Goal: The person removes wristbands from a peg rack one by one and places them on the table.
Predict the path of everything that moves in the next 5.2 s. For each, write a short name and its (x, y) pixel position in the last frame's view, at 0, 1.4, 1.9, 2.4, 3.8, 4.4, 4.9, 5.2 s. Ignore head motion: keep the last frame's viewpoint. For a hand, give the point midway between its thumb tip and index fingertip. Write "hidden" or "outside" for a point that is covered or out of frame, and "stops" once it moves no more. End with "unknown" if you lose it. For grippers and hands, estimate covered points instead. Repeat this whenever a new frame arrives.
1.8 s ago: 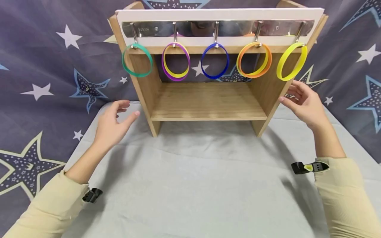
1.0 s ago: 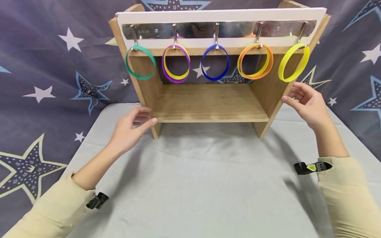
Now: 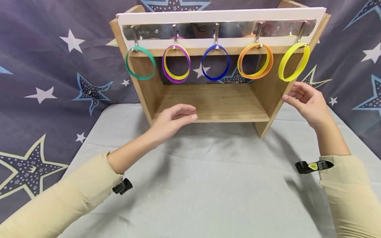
yellow wristband: (294, 62) (294, 62) (294, 62) (294, 62) (305, 62) (313, 65) (300, 100) (283, 110)
left hand: (192, 114) (244, 97) (269, 82) (277, 79) (286, 68) (291, 68) (278, 96) (266, 107)

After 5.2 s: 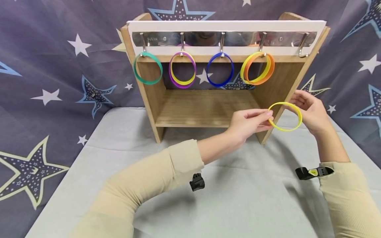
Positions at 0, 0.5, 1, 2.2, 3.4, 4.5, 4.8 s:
yellow wristband: (285, 116) (270, 137) (264, 152) (266, 160) (262, 160) stops
left hand: (268, 113) (257, 131) (252, 148) (254, 156) (251, 156) (248, 158) (243, 154)

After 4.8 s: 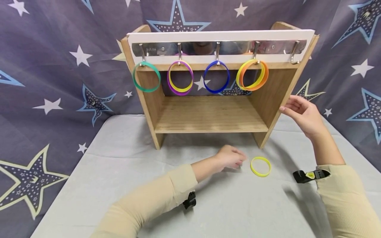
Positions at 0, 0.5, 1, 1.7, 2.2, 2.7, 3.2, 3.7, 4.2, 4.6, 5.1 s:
orange wristband: (254, 75) (254, 75) (254, 75) (254, 75) (254, 75) (255, 75) (258, 75) (259, 74) (263, 75) (264, 75) (263, 94)
left hand: (242, 158) (240, 149) (241, 137) (241, 116) (240, 94) (239, 85) (245, 83) (244, 78) (246, 79) (246, 76) (245, 88)

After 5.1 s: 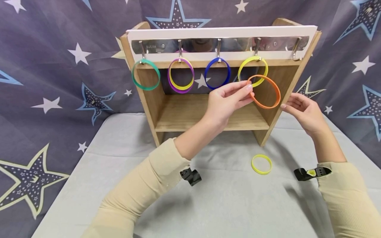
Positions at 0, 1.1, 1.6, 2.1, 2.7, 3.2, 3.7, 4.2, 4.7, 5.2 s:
orange wristband: (264, 92) (250, 123) (250, 135) (244, 145) (242, 156) (242, 162) (243, 167) stops
left hand: (247, 86) (237, 117) (238, 128) (233, 140) (230, 152) (231, 159) (232, 163) (230, 165) (228, 163) (230, 144)

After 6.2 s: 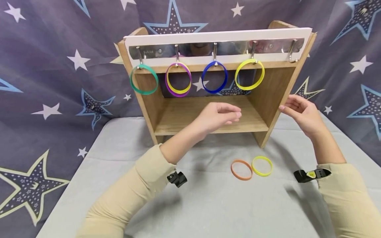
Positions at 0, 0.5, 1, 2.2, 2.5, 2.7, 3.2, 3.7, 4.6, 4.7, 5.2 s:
yellow wristband: (249, 75) (249, 75) (253, 76) (262, 78) (258, 94) (255, 104) (247, 126) (237, 141) (227, 162) (227, 162) (223, 166)
left hand: (236, 114) (235, 91) (240, 91) (243, 83) (240, 93) (237, 101) (232, 120) (225, 135) (217, 155) (216, 157) (212, 161)

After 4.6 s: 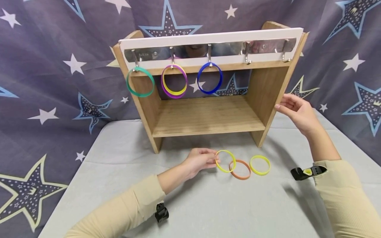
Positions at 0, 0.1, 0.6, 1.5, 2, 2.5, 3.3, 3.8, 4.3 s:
yellow wristband: (225, 161) (225, 162) (221, 166) (217, 169) stops
left hand: (215, 155) (214, 157) (210, 161) (205, 164) (204, 149) (206, 123) (204, 95) (204, 92) (205, 89)

